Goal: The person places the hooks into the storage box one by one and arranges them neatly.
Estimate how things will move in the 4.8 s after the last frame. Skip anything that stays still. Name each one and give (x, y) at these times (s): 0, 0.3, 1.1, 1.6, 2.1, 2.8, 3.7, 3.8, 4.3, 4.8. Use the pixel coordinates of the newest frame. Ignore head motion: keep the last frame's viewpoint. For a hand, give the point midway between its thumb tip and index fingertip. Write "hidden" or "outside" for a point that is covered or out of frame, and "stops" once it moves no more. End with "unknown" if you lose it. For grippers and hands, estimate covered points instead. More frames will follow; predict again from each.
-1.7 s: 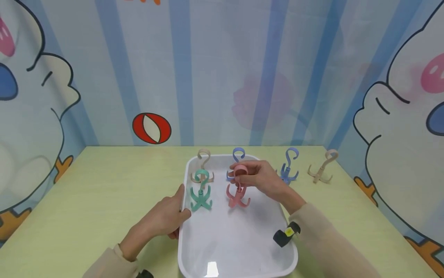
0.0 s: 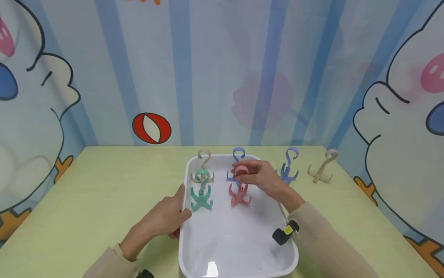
right hand: (233, 169) (235, 165) (248, 153) (261, 152) (275, 154) (282, 157) (287, 161) stops

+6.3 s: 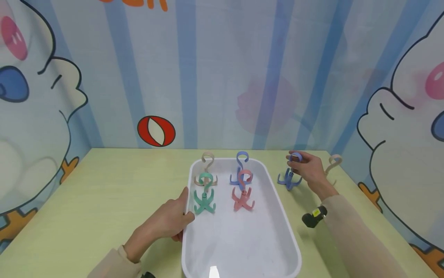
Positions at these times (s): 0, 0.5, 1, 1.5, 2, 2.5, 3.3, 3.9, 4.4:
blue plastic hook: (291, 173) (291, 174) (291, 174) (290, 176) (289, 175) (290, 174) (282, 177) (273, 182) (264, 189)
right hand: (283, 156) (283, 156) (284, 155) (283, 156) (282, 156) (282, 154) (273, 157) (265, 162) (255, 168)

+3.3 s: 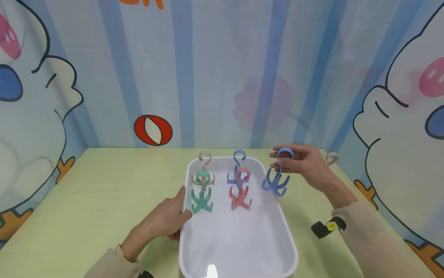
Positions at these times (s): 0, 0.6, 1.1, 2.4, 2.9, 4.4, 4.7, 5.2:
blue plastic hook: (279, 175) (270, 180) (261, 187) (233, 203) (228, 207) (206, 222) stops
right hand: (270, 155) (261, 161) (252, 167) (224, 183) (218, 188) (197, 203) stops

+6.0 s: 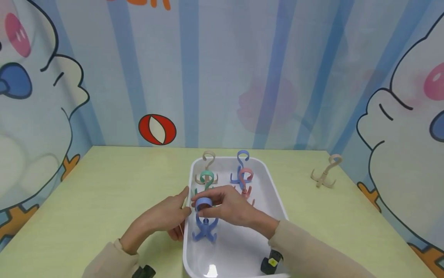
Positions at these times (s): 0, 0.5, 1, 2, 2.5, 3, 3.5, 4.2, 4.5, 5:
right hand: (197, 202) (202, 189) (216, 175) (270, 162) (289, 164) (297, 165) (303, 166) (309, 169) (311, 170) (314, 170)

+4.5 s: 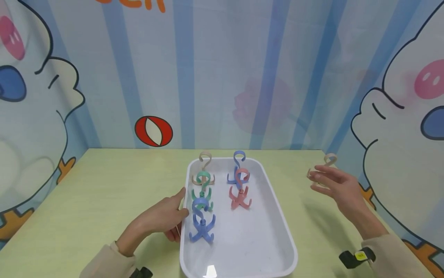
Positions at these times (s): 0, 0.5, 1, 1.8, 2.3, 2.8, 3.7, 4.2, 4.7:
right hand: (306, 169) (309, 169) (312, 169) (320, 167) (324, 166) (326, 164) (328, 162) (326, 160) (322, 157)

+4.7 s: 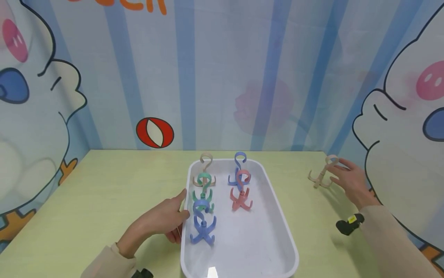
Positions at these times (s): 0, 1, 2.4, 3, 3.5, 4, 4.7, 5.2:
beige plastic hook: (323, 174) (323, 174) (323, 175) (319, 175) (316, 174) (313, 175) (310, 175) (305, 173)
right hand: (324, 159) (321, 156) (315, 157) (315, 155) (314, 154) (311, 154) (306, 153) (302, 152)

